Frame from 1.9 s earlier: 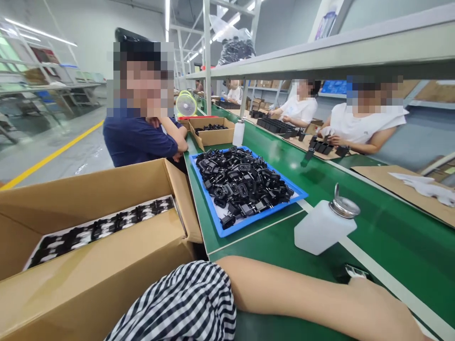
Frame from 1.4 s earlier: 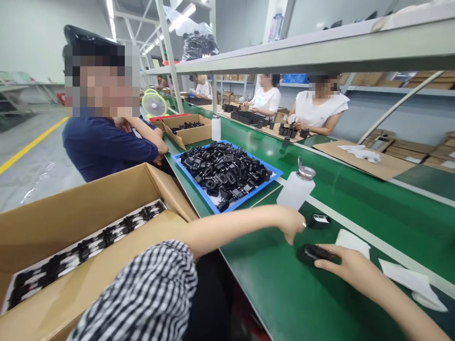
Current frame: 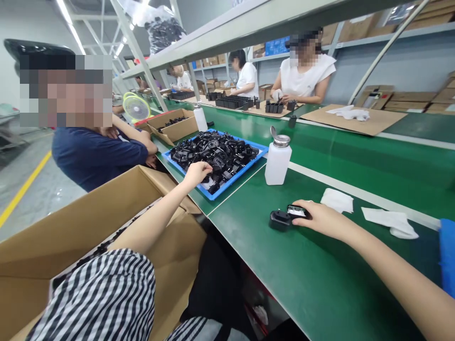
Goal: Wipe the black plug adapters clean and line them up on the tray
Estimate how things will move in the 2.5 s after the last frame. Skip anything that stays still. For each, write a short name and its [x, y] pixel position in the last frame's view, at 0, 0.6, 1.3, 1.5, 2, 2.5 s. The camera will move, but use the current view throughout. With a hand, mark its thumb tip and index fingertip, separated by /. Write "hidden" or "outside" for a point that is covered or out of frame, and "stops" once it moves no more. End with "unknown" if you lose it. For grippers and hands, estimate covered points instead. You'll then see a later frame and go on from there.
black pronged adapter cap: hidden hidden [216, 163] [226, 163] [318, 190] [332, 184]
left hand: [211, 169]/[212, 170] [223, 174]/[221, 164] [216, 167]/[217, 157] [223, 162]/[225, 158] [315, 194]/[313, 188] [301, 220]/[310, 215]
right hand: [294, 219]/[293, 209] [307, 211]/[304, 202] [311, 208]/[307, 202] [311, 206]/[307, 200] [314, 195]/[315, 184] [334, 184]/[336, 190]

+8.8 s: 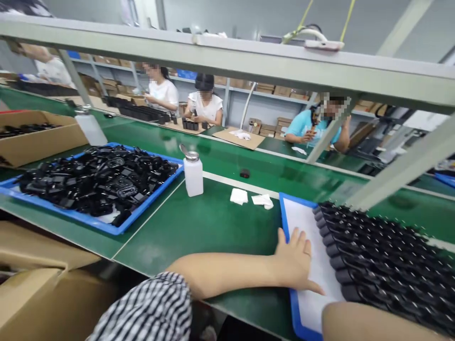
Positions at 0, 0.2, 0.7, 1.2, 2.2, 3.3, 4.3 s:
black adapter body: [245, 173] [245, 173] [252, 182] [216, 206] [215, 206] [217, 207] [212, 207]
folded white wiping cloth: [239, 196] [239, 196] [239, 196] [239, 196] [220, 199] [225, 202] [215, 200]
left hand: [327, 286]/[310, 238] [236, 219]/[228, 202] [215, 203]/[215, 202] [219, 220]/[216, 198] [217, 212]/[216, 206] [214, 212]/[215, 204] [218, 216]/[217, 203]

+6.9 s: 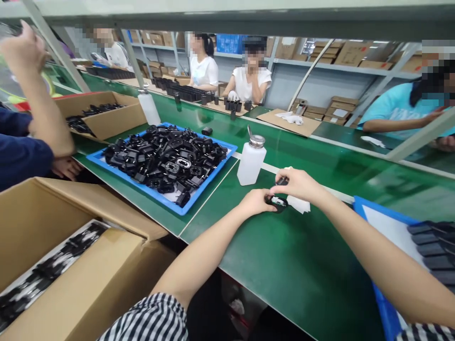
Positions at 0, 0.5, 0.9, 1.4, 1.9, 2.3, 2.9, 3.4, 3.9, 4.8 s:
black pronged adapter cap: [282, 181] [280, 198] [278, 199] [282, 199] [282, 200] [283, 200] [281, 200] [282, 199] [282, 200] [284, 203]
right hand: [269, 189]/[278, 184] [281, 203]/[275, 186] [284, 202]/[277, 196] [284, 203]/[279, 199] [283, 205]/[280, 199] [282, 207]/[280, 201] [283, 208]/[284, 202] [282, 208]/[285, 204] stops

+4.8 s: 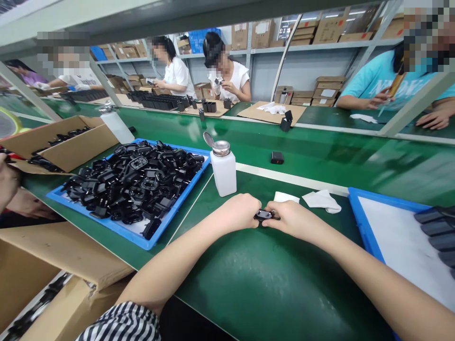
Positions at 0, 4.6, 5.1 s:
black adapter body: [277, 157] [242, 204] [246, 205]
left hand: [255, 219]/[252, 218] [249, 215]/[238, 197] [253, 214]/[242, 199]
right hand: [264, 222]/[268, 218] [298, 181]/[297, 176] [278, 189]/[282, 191]

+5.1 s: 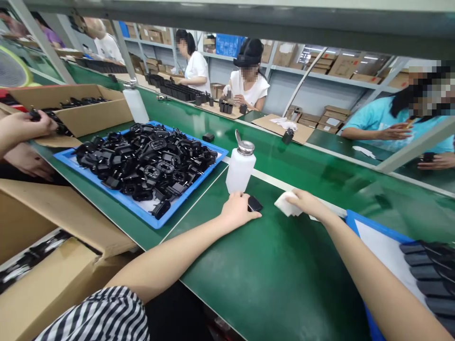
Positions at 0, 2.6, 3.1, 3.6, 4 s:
black adapter body: [254, 205] [266, 217] stops
black adapter body: [208, 137] hidden [272, 158] [260, 192] hidden
folded white wiping cloth: [288, 203] [252, 138] [251, 140] [248, 139] [246, 141]
right hand: [286, 196]/[289, 199] [245, 149]/[235, 144] stops

